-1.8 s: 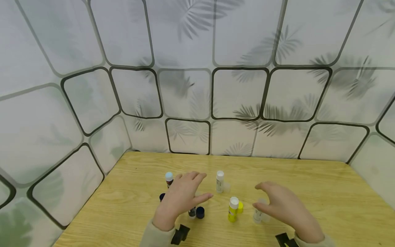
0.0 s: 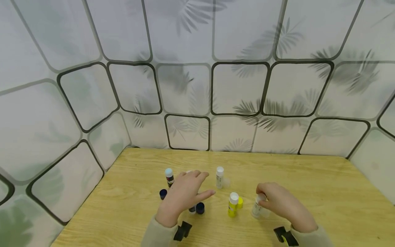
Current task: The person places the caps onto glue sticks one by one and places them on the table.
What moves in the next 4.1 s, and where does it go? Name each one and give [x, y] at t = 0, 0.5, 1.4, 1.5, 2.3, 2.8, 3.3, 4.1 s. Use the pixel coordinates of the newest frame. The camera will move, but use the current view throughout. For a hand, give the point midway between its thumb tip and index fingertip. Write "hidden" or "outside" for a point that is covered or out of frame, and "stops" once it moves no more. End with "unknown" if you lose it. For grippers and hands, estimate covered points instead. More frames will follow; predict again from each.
white glue stick: [258, 207] [259, 199] [252, 184] [249, 181] [235, 182] [234, 185] [231, 185] [228, 181]
left hand: [212, 183] [214, 185] [225, 183] [226, 183] [231, 185] [231, 186] [228, 186] [223, 182]
right hand: [256, 200] [258, 196] [257, 183] [256, 181] [241, 180] [240, 183] [245, 180] [251, 181]

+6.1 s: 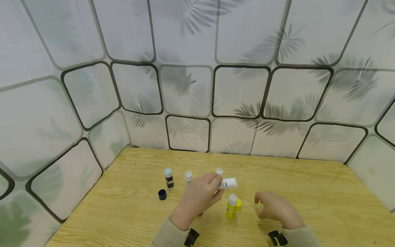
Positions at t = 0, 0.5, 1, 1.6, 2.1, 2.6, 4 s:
translucent glue stick cap: hidden hidden hidden [260, 213] [260, 212] [260, 211] [257, 186]
right hand: [259, 209] [259, 210] [260, 211] [261, 211] [262, 211] [260, 209] [252, 186]

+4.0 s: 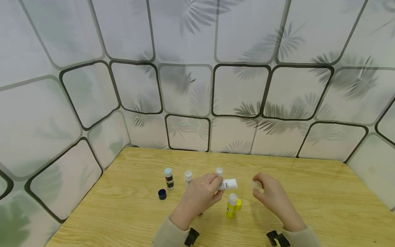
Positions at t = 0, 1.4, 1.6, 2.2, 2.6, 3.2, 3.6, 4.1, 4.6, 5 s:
translucent glue stick cap: [257, 185] [252, 182] [250, 182] [244, 184] stops
right hand: [252, 185] [250, 182] [247, 183] [242, 185] [241, 186] [239, 186] [239, 187] [240, 186] stops

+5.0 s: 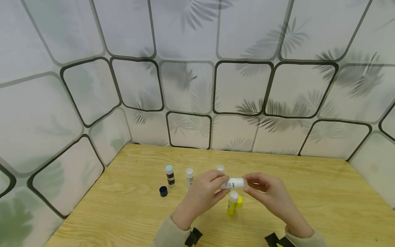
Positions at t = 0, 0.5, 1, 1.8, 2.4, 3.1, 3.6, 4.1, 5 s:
white glue stick: [232, 183] [232, 184] [232, 184] [232, 183] [231, 183] [230, 181] [230, 181] [234, 179] [257, 172]
translucent glue stick cap: [243, 183] [244, 183] [244, 183] [243, 178] [238, 173] [235, 171] [236, 172] [241, 169] [266, 163]
right hand: [243, 184] [244, 184] [244, 183] [243, 176] [238, 173] [233, 174] [231, 174] [238, 172] [262, 165]

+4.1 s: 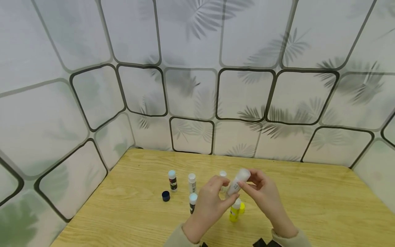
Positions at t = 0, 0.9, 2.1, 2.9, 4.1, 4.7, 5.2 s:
white glue stick: [237, 184] [259, 177] [276, 179] [278, 184] stops
translucent glue stick cap: [244, 174] [268, 168] [282, 172] [281, 177] stops
right hand: [240, 177] [264, 170] [279, 172] [279, 178] stops

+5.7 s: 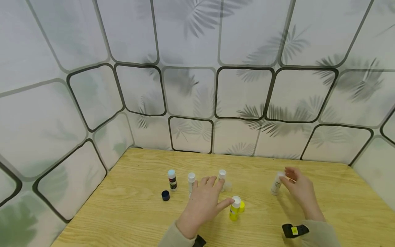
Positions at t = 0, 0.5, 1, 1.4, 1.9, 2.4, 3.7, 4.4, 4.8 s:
left hand: [229, 189] [228, 188] [230, 189] [230, 189] [230, 190] [232, 186] [238, 208] stops
right hand: [282, 170] [273, 168] [262, 183] [258, 185] [257, 188] stops

